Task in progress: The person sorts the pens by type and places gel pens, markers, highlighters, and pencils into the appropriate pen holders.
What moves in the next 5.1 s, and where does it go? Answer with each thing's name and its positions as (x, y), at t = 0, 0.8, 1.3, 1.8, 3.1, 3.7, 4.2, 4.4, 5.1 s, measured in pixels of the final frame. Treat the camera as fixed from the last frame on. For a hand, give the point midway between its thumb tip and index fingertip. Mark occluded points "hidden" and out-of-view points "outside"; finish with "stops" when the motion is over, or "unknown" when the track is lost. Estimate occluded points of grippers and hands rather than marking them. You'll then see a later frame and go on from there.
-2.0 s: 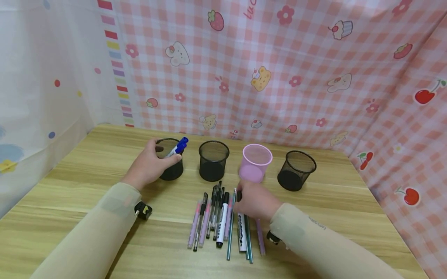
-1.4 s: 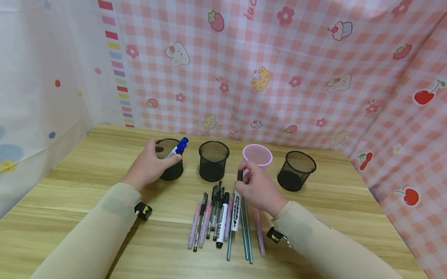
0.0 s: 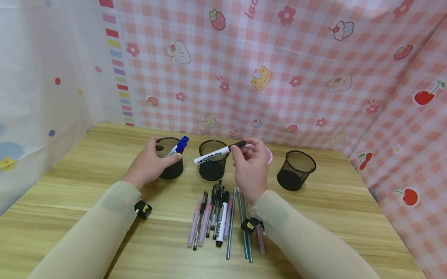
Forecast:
white marker with black cap: (219, 153) (206, 145) (202, 145) (200, 143) (190, 145) (184, 148) (181, 149) (180, 149) (175, 154)
right hand: (236, 143) (223, 139) (218, 139) (216, 137) (206, 138) (201, 140) (198, 142) (197, 142) (195, 144)

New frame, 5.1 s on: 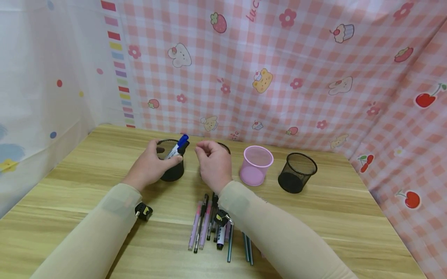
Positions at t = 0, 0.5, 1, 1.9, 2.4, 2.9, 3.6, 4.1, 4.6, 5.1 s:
right hand: (196, 146) (198, 145) (203, 151) (216, 174) (223, 190) (222, 195) (220, 198) (220, 200) stops

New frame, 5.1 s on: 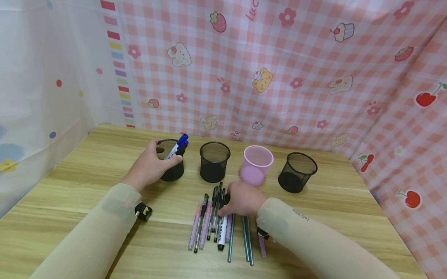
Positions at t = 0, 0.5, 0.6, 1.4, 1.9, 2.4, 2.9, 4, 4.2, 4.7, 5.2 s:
white marker with black cap: (224, 222) (224, 222) (225, 222) (227, 222) (229, 222) (229, 222) (230, 216) (223, 181) (221, 174) (219, 153) (210, 143)
right hand: (222, 202) (221, 201) (221, 201) (224, 203) (227, 204) (227, 203) (224, 194) (226, 160) (228, 154) (232, 142) (224, 136)

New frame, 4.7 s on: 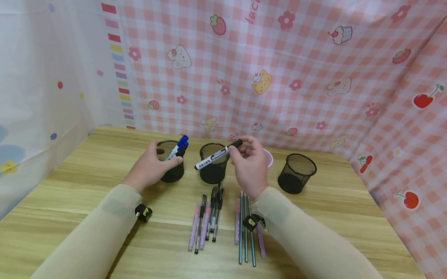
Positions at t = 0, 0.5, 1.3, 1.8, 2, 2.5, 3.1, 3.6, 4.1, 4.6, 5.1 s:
white marker with black cap: (219, 154) (210, 144) (195, 146) (187, 150) (183, 151) (180, 152) (174, 158) stops
right hand: (232, 143) (224, 137) (210, 138) (203, 140) (199, 142) (195, 144) (192, 148) (187, 151) (190, 150) (212, 150) (231, 165)

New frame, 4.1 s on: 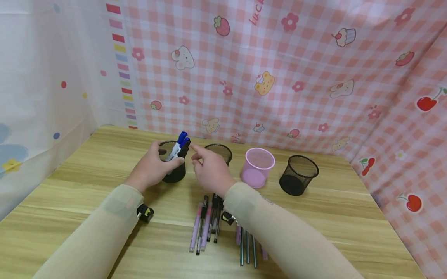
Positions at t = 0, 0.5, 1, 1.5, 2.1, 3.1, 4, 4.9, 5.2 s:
pink highlighter: (264, 253) (264, 253) (264, 253) (264, 253) (264, 253) (264, 253) (271, 236) (271, 234) (270, 231)
right hand: (192, 151) (214, 150) (233, 166) (248, 181) (252, 191) (255, 214) stops

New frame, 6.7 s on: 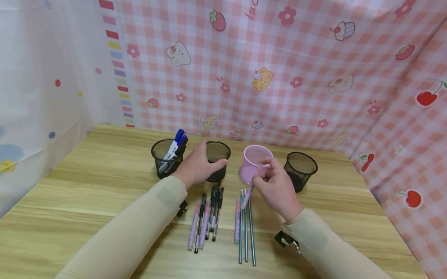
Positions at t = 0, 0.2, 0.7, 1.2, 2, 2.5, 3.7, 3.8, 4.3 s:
pink highlighter: (253, 186) (250, 179) (251, 166) (249, 156) (242, 149) (236, 150) (229, 155) (228, 155) (219, 158)
right hand: (254, 170) (255, 165) (259, 155) (258, 147) (251, 143) (243, 144) (233, 150) stops

